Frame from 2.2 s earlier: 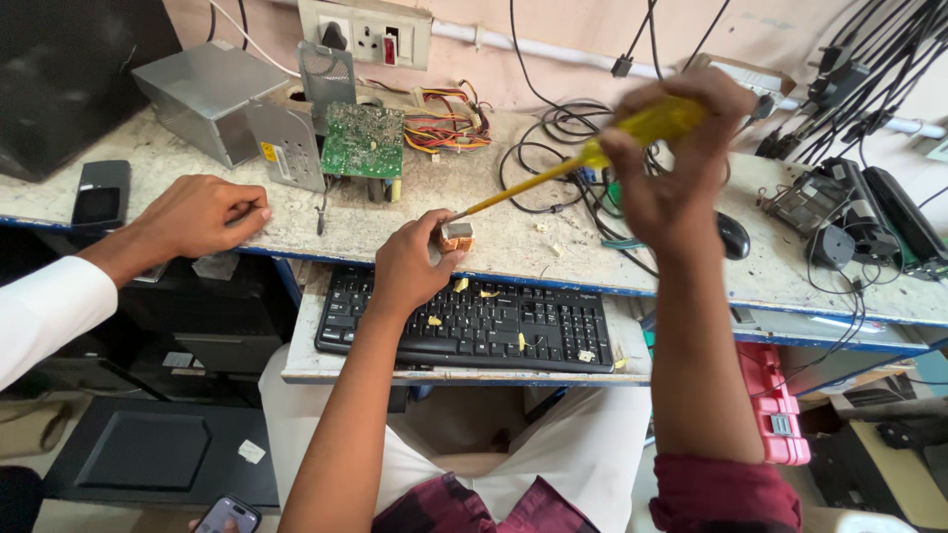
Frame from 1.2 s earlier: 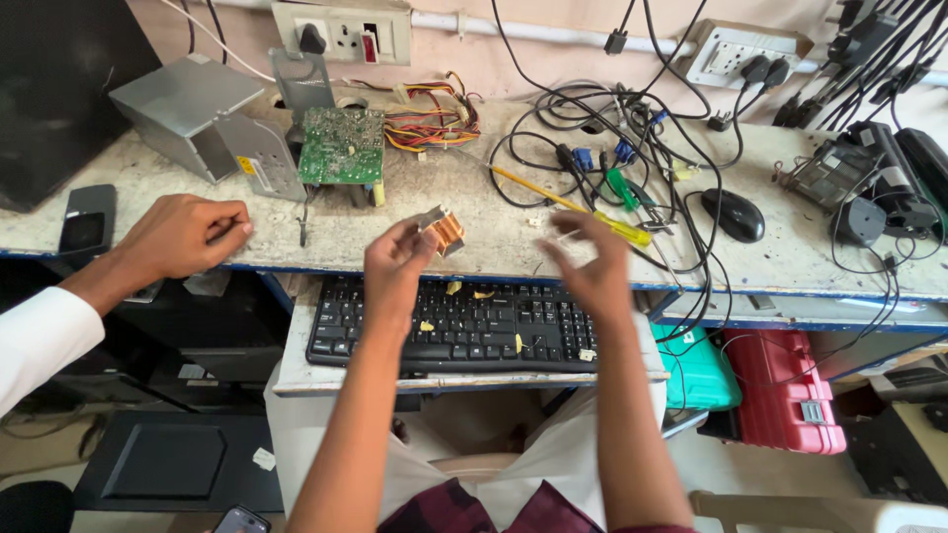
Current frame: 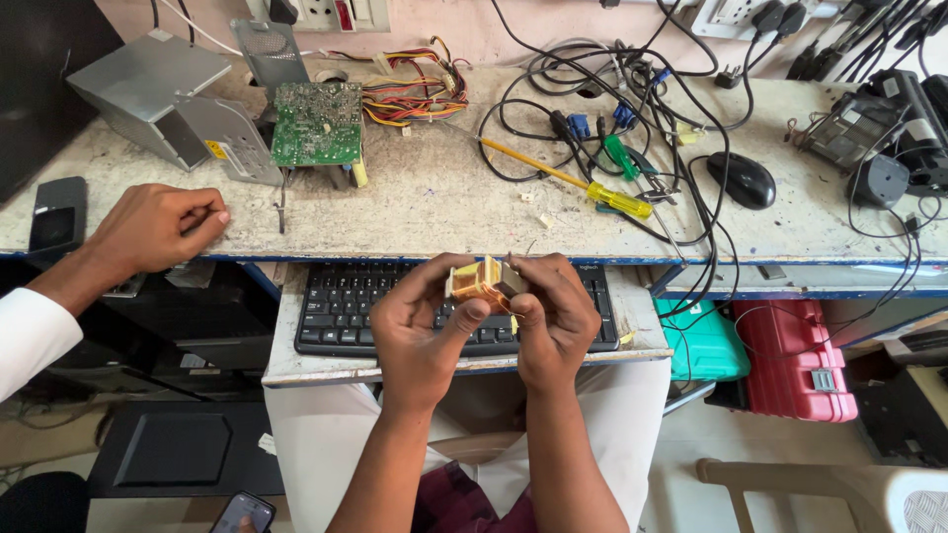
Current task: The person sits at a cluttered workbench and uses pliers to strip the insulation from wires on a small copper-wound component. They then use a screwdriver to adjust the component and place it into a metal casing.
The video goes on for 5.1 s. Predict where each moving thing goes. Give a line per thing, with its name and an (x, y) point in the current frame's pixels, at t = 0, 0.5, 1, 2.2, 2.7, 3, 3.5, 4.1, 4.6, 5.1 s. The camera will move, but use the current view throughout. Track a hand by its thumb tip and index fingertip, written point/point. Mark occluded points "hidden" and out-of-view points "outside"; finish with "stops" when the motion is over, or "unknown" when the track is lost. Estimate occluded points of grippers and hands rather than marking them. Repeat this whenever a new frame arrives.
small copper-wound transformer: (486, 283) (462, 273) (454, 280) (484, 277) (486, 280) (484, 282) (490, 281) (478, 289) (483, 287) (473, 285)
left hand: (490, 306)/(472, 264) (468, 294)/(441, 260) (434, 291)/(436, 265) (449, 285)/(465, 262) (454, 286)/(464, 272) (441, 281)/(462, 272) (452, 287)/(467, 276) (459, 301)/(461, 269) (467, 303)/(466, 272) (440, 298)/(455, 265)
right hand: (515, 298)/(516, 262) (502, 294)/(510, 286) (462, 315)/(478, 306) (521, 286)/(518, 295) (521, 285)/(520, 296) (524, 282)/(520, 293) (530, 280)/(527, 288) (508, 304)/(515, 304) (516, 300)/(522, 296) (472, 315)/(501, 267)

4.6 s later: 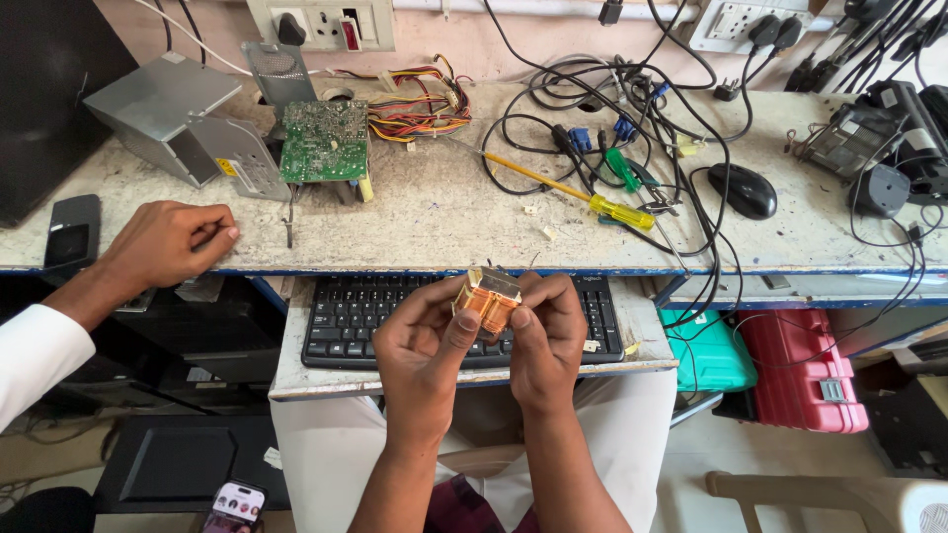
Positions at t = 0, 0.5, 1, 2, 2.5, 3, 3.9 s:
small copper-wound transformer: (487, 299) (478, 297) (485, 307) (477, 310) (478, 319) (471, 283) (473, 206)
left hand: (472, 315)/(471, 284) (445, 310)/(460, 277) (467, 323)/(472, 281) (475, 319)/(475, 291) (455, 314)/(487, 315) (462, 283)/(473, 264) (476, 221)/(460, 194)
right hand: (520, 311)/(527, 308) (477, 327)/(505, 279) (480, 336)/(503, 288) (511, 319)/(489, 285) (504, 318)/(507, 299) (492, 293)/(498, 277) (520, 206)/(523, 187)

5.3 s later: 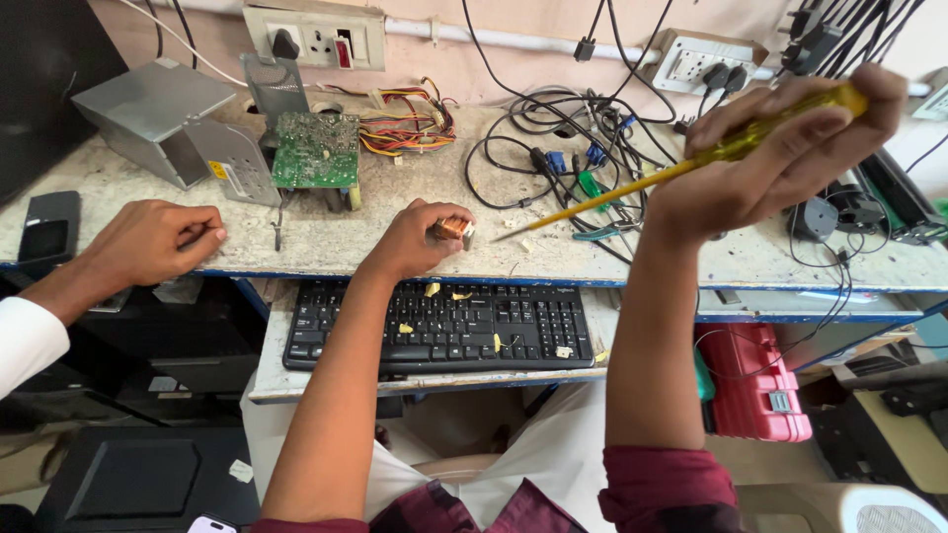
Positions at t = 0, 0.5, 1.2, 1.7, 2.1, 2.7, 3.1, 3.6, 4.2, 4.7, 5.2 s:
long yellow screwdriver: (684, 167) (620, 172) (606, 253) (564, 304) (569, 292) (545, 309) (548, 316) (521, 321) (568, 297) (522, 316) (541, 284)
left hand: (458, 251)/(468, 219) (464, 253)/(468, 221) (468, 259)/(463, 224) (463, 252)/(451, 225) (464, 251)/(450, 225) (459, 249)/(447, 224) (451, 249)/(446, 215) (452, 258)/(454, 231) (452, 259)/(453, 232) (459, 245)/(441, 206) (450, 231)/(446, 205)
right hand: (835, 124)/(852, 73) (755, 139)/(752, 96) (675, 290)/(670, 248) (648, 387)/(596, 318) (642, 363)/(590, 292) (601, 388)/(578, 330) (587, 372)/(584, 349) (553, 387)/(550, 367) (574, 395)/(571, 368) (545, 390)/(548, 367) (565, 351)/(581, 330)

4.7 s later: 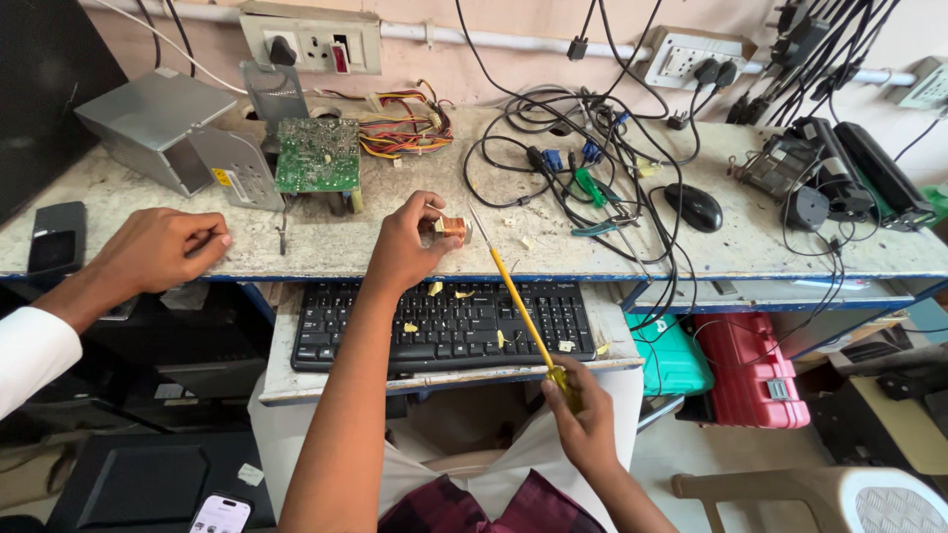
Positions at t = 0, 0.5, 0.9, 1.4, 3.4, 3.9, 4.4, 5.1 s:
long yellow screwdriver: (523, 312) (540, 280) (522, 219) (503, 206) stops
left hand: (459, 244)/(440, 207) (450, 231)/(445, 205) (440, 223)/(440, 208) (426, 230)/(442, 209) (436, 243)/(441, 215) (425, 233)/(436, 203) (434, 228)/(439, 207) (454, 233)/(448, 191)
right hand: (548, 385)/(550, 362) (567, 345)/(582, 325) (563, 257)/(575, 241) (545, 241)/(560, 226) unknown

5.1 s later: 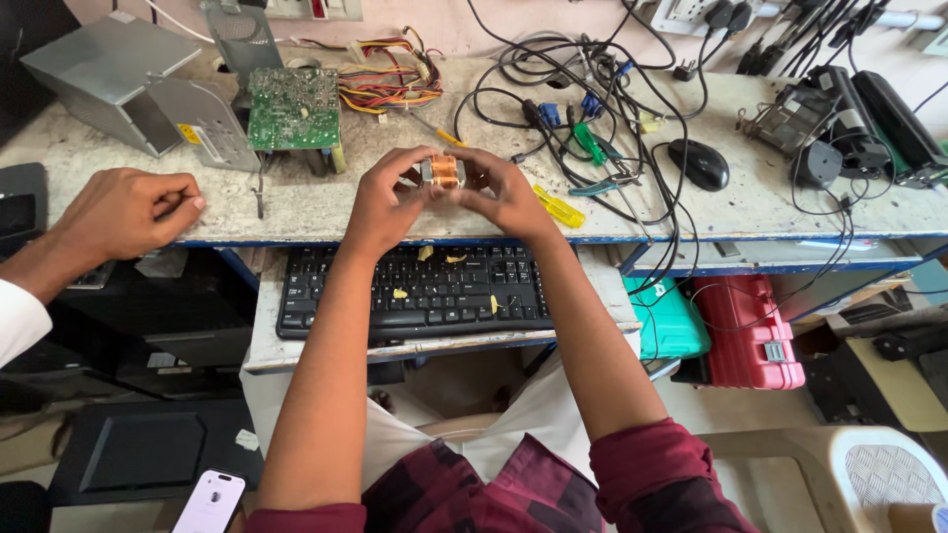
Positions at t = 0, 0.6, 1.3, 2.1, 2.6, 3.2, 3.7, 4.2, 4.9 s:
left hand: (446, 195)/(439, 150) (446, 200)/(439, 160) (429, 170)/(429, 159) (438, 192)/(434, 161) (445, 202)/(440, 166) (437, 187)/(437, 174) (430, 170)/(422, 174) (430, 173)/(433, 166) (438, 196)/(436, 171)
right hand: (455, 191)/(450, 160) (452, 188)/(451, 171) (450, 190)/(456, 190) (455, 196)/(456, 164) (448, 205)/(452, 160) (452, 208)/(453, 160) (449, 211)/(448, 160) (456, 210)/(452, 166) (453, 200)/(449, 171)

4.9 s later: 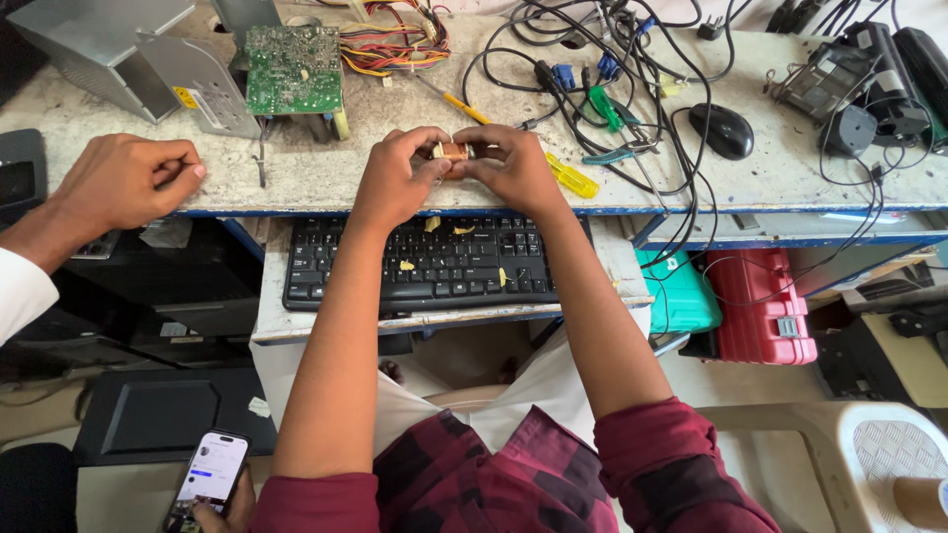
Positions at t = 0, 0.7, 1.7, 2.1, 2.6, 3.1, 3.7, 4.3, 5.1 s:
left hand: (446, 165)/(443, 138) (442, 162)/(441, 137) (435, 142)/(439, 136) (434, 141)/(437, 132) (429, 140)/(431, 129) (412, 153)/(429, 127) (418, 154)/(428, 131) (435, 174)/(441, 126) (444, 183)/(451, 129)
right hand: (461, 170)/(457, 139) (462, 166)/(460, 137) (454, 186)/(454, 134) (455, 187)/(455, 134) (455, 183)/(458, 130) (454, 184)/(458, 130) (457, 189)/(455, 138) (460, 176)/(461, 124) (459, 187)/(462, 140)

